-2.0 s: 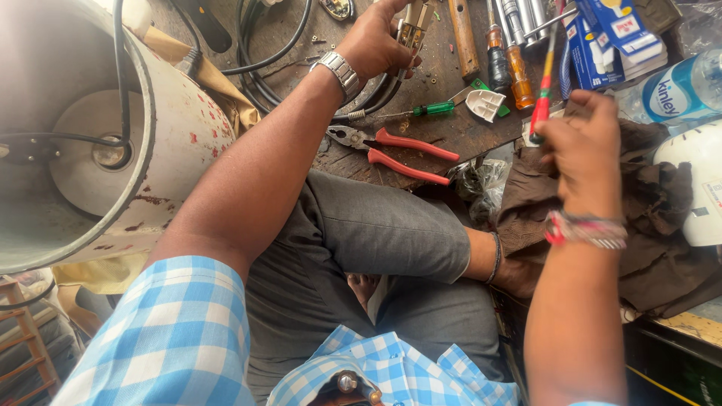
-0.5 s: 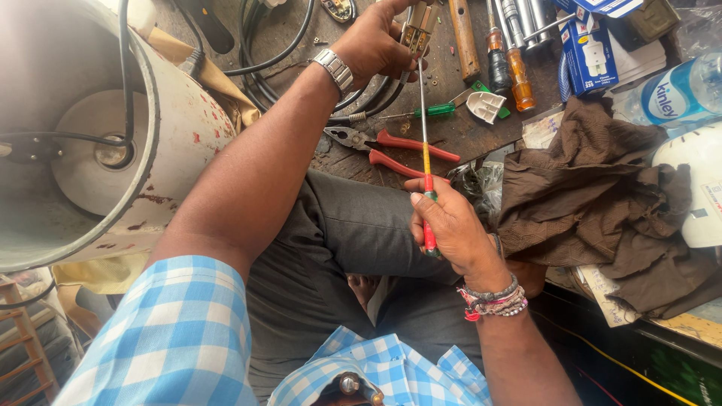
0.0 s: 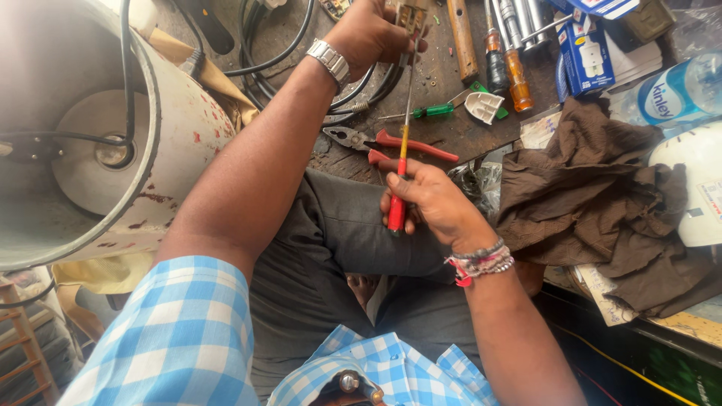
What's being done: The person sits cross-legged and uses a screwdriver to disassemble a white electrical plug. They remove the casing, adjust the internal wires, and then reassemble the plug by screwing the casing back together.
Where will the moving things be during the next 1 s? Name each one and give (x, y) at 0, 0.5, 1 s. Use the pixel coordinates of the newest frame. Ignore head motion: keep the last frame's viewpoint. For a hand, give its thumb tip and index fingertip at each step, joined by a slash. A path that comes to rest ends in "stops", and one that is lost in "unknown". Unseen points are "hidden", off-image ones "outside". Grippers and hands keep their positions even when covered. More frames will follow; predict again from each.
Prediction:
long red-handled screwdriver: (402, 169) (418, 164) (405, 161)
right hand: (392, 176)/(379, 165) (403, 169)/(406, 175) (394, 158)/(386, 154)

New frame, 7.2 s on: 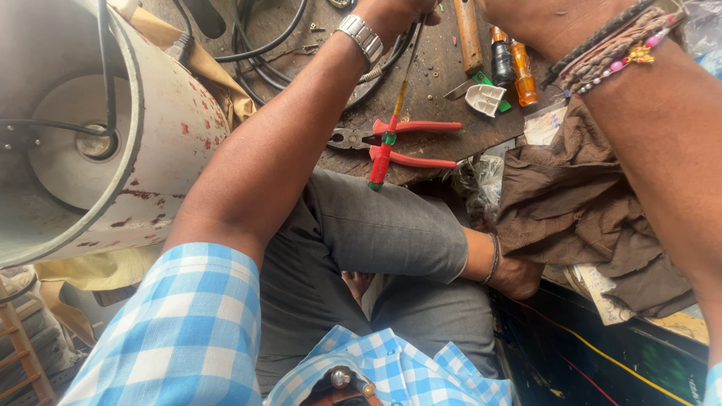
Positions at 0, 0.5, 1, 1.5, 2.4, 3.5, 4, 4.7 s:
white electrical plug with metal pins: hidden hidden hidden hidden outside outside (416, 15) (425, 19)
long red-handled screwdriver: (391, 126) (391, 126) (392, 125) (387, 127) (459, 157) (387, 133) (516, 68) (543, 58)
small green-handled screwdriver: hidden hidden hidden (427, 147) (471, 176) (402, 124) (523, 101) (452, 37)
black power cable: (350, 103) (351, 104) (352, 101) (347, 105) (351, 91) (338, 84) (353, 97) (357, 101)
left hand: (439, 6)/(429, 19) (438, 5)/(431, 17) (434, 2)/(430, 13) outside/(427, 3) outside outside outside/(419, 1) (424, 3)/(428, 13)

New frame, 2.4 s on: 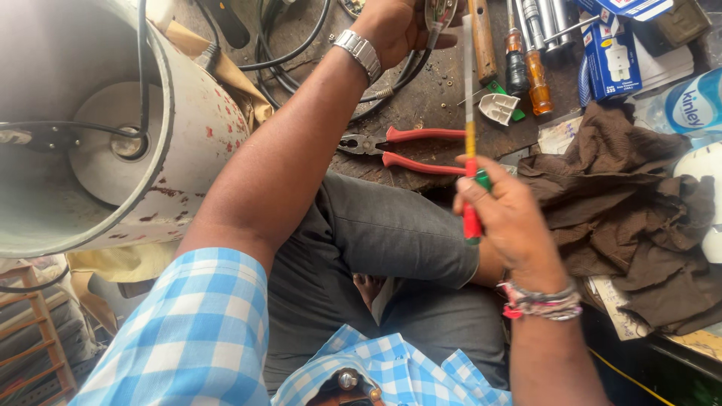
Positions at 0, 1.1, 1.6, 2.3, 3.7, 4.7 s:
white electrical plug with metal pins: (438, 11) (425, 11) (432, 26) (441, 30) (442, 31) (452, 35)
long red-handled screwdriver: (470, 164) (401, 140) (530, 77) (558, 67) stops
small green-handled screwdriver: (483, 183) (415, 131) (538, 110) (466, 47) (459, 77) (464, 59)
black power cable: (367, 99) (355, 92) (369, 104) (372, 108) (369, 108) (377, 111)
left hand: outside outside/(426, 1) outside/(435, 13) (439, 15)/(443, 24) (432, 19)/(435, 23) (457, 23)/(456, 23)
right hand: (461, 183)/(454, 163) (400, 129)/(392, 121) (518, 111)/(530, 96) (440, 42)/(451, 32) (423, 71)/(433, 65) (441, 54)/(445, 67)

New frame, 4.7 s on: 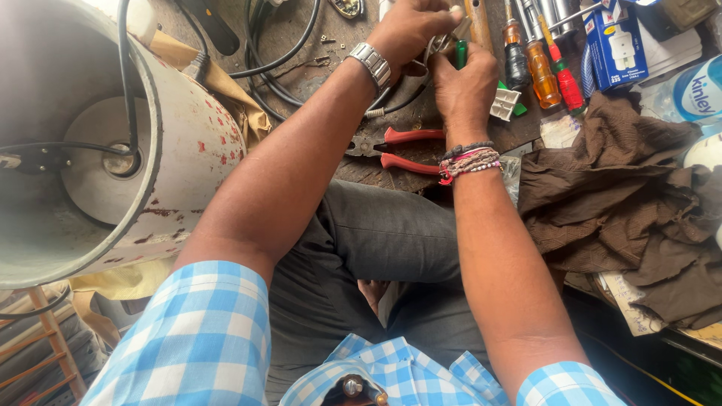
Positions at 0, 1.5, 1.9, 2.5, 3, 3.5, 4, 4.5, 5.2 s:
white electrical plug with metal pins: (447, 32) (431, 34) (434, 34) (433, 32) (434, 31) (436, 27) (441, 22) stops
small green-handled screwdriver: (460, 56) (461, 63) (464, 59) (461, 57) (462, 58) (467, 68) (469, 79) stops
left hand: (451, 19)/(450, 18) (438, 14)/(437, 9) (441, 14)/(440, 8) (442, 12)/(439, 0) (442, 10)/(440, 0) (439, 7)/outside (439, 37)/outside (434, 45)/outside (430, 45)/outside

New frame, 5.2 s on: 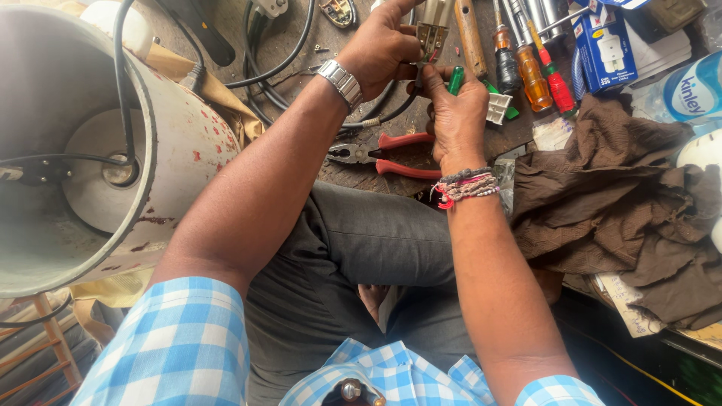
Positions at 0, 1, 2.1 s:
small green-handled screwdriver: (455, 83) (460, 79) (471, 83)
left hand: (421, 53)/outside (437, 27)/(439, 1) (444, 50)/outside
right hand: (426, 66)/(430, 75) (429, 68)/(432, 63) (429, 73)/(448, 69)

